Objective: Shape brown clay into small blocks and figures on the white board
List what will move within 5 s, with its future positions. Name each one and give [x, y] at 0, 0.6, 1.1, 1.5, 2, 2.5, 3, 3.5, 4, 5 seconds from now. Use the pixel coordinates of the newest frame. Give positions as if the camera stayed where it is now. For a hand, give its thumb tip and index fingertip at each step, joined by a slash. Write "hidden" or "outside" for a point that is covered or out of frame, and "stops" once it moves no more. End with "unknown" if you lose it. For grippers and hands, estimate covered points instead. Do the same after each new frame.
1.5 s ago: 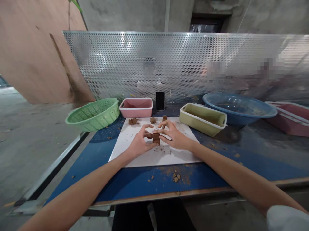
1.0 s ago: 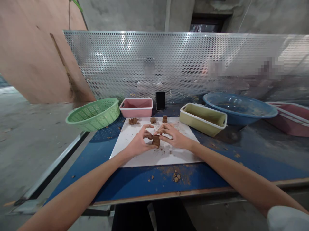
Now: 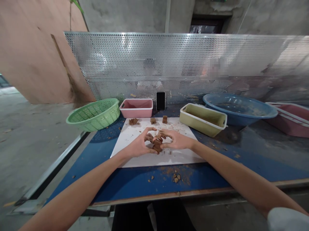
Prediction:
shaped brown clay block: [157, 145] [157, 145] [153, 137] [152, 135] [150, 132] [149, 131] [151, 133] [152, 136] [152, 136] [155, 136]
left hand: [160, 154]/[157, 132] [159, 153]/[158, 132] [155, 142]/[155, 133] [154, 140]/[155, 133] [154, 137]/[150, 128] [153, 135]/[150, 126] [151, 137]/[153, 130] [150, 139]/[154, 135] [152, 139]/[154, 128] [152, 139]/[158, 128]
right hand: [159, 147]/[154, 140] [159, 146]/[155, 140] [159, 140]/[152, 138] [159, 135]/[155, 137] [157, 135]/[151, 129] [156, 133]/[152, 135] [155, 142]/[150, 137] [151, 148]/[149, 138] [156, 135]/[158, 131] [154, 137]/[160, 136]

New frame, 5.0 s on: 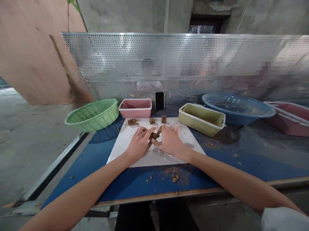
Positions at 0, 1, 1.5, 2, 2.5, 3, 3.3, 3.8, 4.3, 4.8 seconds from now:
left hand: [150, 140]/[156, 128] [150, 136]/[152, 130] [160, 144]/[155, 133] [158, 145]/[156, 134] [157, 145]/[157, 135] stops
right hand: [153, 137]/[159, 136] [175, 116]/[175, 113] unknown

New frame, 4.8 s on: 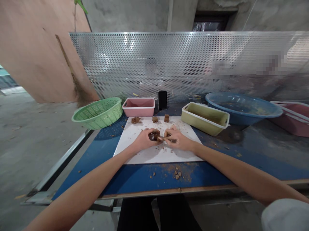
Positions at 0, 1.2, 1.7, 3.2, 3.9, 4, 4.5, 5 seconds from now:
left hand: [161, 143]/[160, 135] [160, 143]/[160, 134] [160, 143]/[160, 134] [156, 137]/[157, 132] [156, 137]/[156, 132] [156, 137]/[156, 132] [155, 134]/[153, 130] [152, 132]/[152, 127]
right hand: [165, 139]/[165, 144] [165, 138]/[165, 144] [163, 138]/[162, 142] [166, 130]/[161, 134] [157, 142]/[162, 142] [158, 141]/[162, 142] [158, 135]/[163, 136] [155, 127]/[159, 129]

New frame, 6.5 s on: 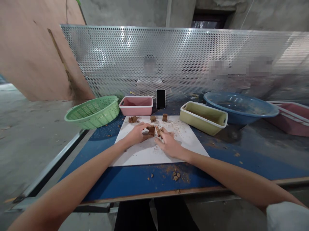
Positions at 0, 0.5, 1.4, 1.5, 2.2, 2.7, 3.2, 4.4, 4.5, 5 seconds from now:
left hand: [153, 136]/[154, 129] [153, 135]/[152, 130] [153, 132]/[152, 123] [153, 131]/[152, 123] [153, 132]/[151, 123] [151, 133]/[152, 124] stops
right hand: [155, 137]/[155, 139] [156, 137]/[158, 141] [155, 137]/[152, 131] [155, 137]/[152, 134] [157, 135]/[154, 130] [157, 135]/[154, 127] [159, 134]/[157, 131] stops

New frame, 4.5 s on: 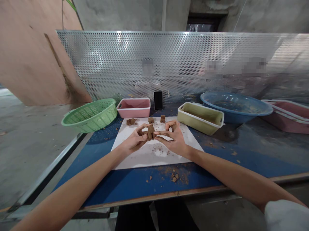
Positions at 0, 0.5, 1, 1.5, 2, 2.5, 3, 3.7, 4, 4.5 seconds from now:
shaped brown clay block: [151, 132] [151, 133] [153, 134] [153, 134] [153, 134] [158, 129] stops
left hand: [148, 137]/[151, 127] [148, 137]/[151, 128] [150, 138]/[152, 129] [150, 139]/[152, 130] [157, 139]/[154, 125] [161, 134]/[158, 122] [157, 128]/[158, 124] stops
right hand: [156, 136]/[155, 132] [156, 137]/[154, 132] [154, 140]/[152, 133] [155, 141]/[153, 138] [166, 126]/[163, 123] [163, 124]/[162, 125] [162, 126]/[160, 125] [162, 127]/[160, 127] stops

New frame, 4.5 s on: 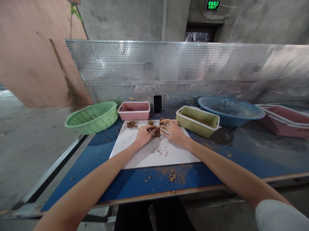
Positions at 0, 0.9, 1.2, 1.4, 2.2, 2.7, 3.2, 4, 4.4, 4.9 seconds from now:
shaped brown clay block: [157, 132] [156, 130] [156, 130] [156, 130] [158, 129] [162, 127] stops
rough brown clay lump: [131, 124] [131, 124] [131, 124] [131, 124] [131, 124] [131, 124] [132, 124] [153, 128] [154, 130] [153, 132]
left hand: [157, 129]/[157, 129] [160, 136]/[158, 128] [160, 136]/[157, 128] [160, 136]/[157, 128] [160, 132]/[156, 123] [164, 132]/[159, 122] [136, 126]/[133, 122] [155, 132]/[152, 118] [151, 123]/[153, 126] [153, 126]/[152, 126]
right hand: [161, 131]/[158, 129] [164, 133]/[162, 133] [164, 133]/[162, 133] [163, 133]/[162, 133] [168, 125]/[167, 127] [168, 125]/[166, 127] [167, 126]/[165, 128] [149, 127]/[153, 127] [152, 130]/[154, 127] [151, 132]/[153, 129]

